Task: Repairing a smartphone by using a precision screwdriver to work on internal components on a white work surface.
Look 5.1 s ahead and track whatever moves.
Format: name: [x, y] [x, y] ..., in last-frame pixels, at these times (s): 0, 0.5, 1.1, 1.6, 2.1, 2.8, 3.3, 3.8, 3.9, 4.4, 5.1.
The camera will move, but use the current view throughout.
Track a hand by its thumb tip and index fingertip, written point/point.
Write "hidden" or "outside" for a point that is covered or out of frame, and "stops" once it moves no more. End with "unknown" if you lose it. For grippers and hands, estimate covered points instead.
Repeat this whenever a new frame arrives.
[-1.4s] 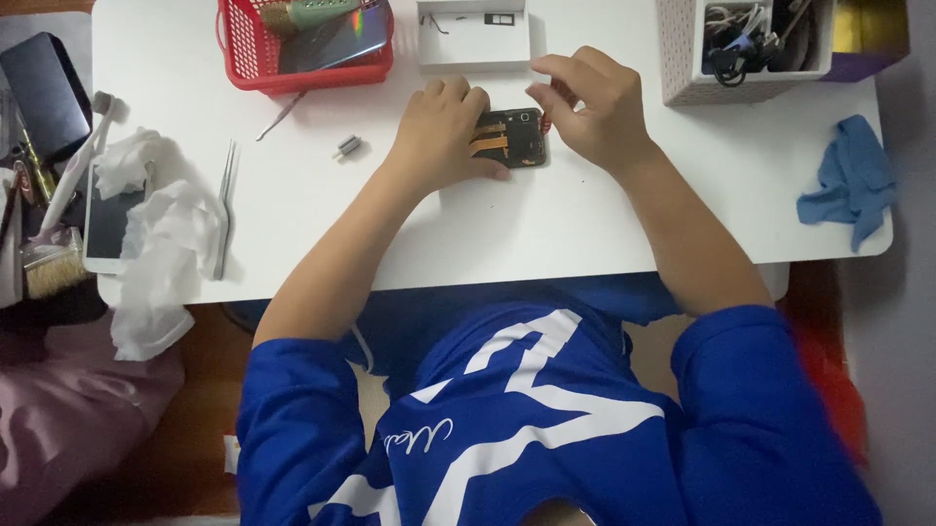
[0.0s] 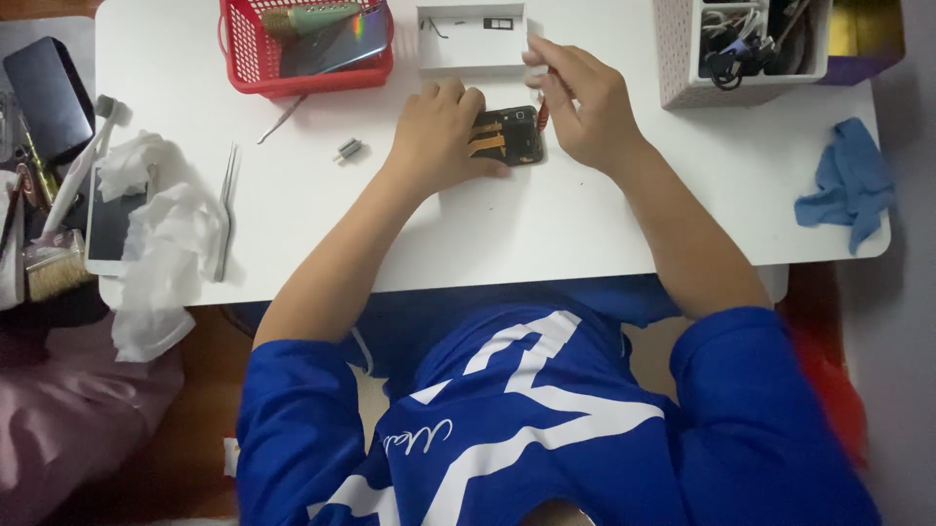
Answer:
red precision screwdriver: [543, 110] [543, 99] [543, 94] [543, 96] [542, 103] [571, 65] [566, 67] [577, 60] [580, 60] [590, 53] [591, 53]
right hand: [551, 76]/[531, 45] [545, 70]/[537, 36] [550, 70]/[542, 22] [545, 72]/[536, 31] [534, 74]/[539, 52] [576, 42]/[586, 28] [571, 48]/[578, 41] [589, 33]/[593, 26] [593, 30]/[598, 24] [604, 28]/[606, 22] [607, 25]/[611, 22]

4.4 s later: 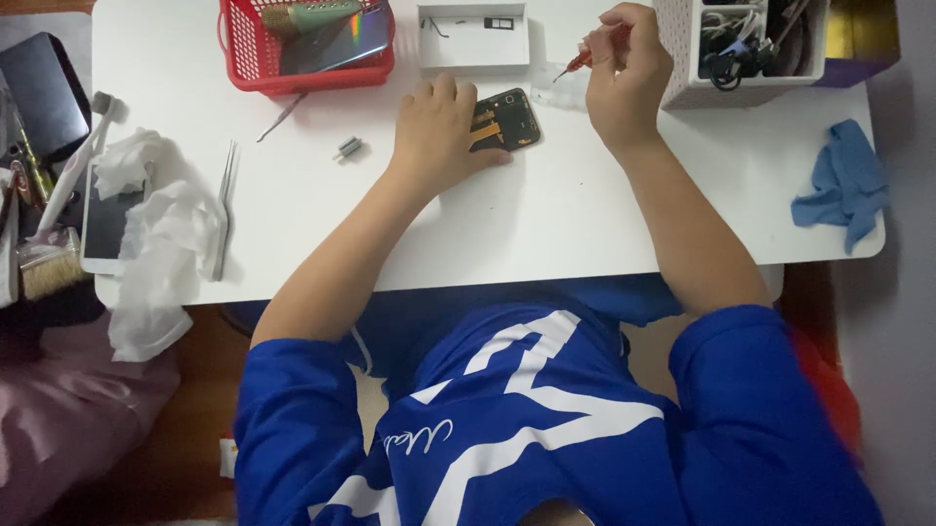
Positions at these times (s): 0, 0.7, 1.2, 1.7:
red precision screwdriver: [588, 54] [589, 54] [569, 79] [566, 84]
right hand: [602, 29]/[604, 23] [605, 26]/[608, 23] [569, 49]/[580, 15] [564, 55]/[567, 26]

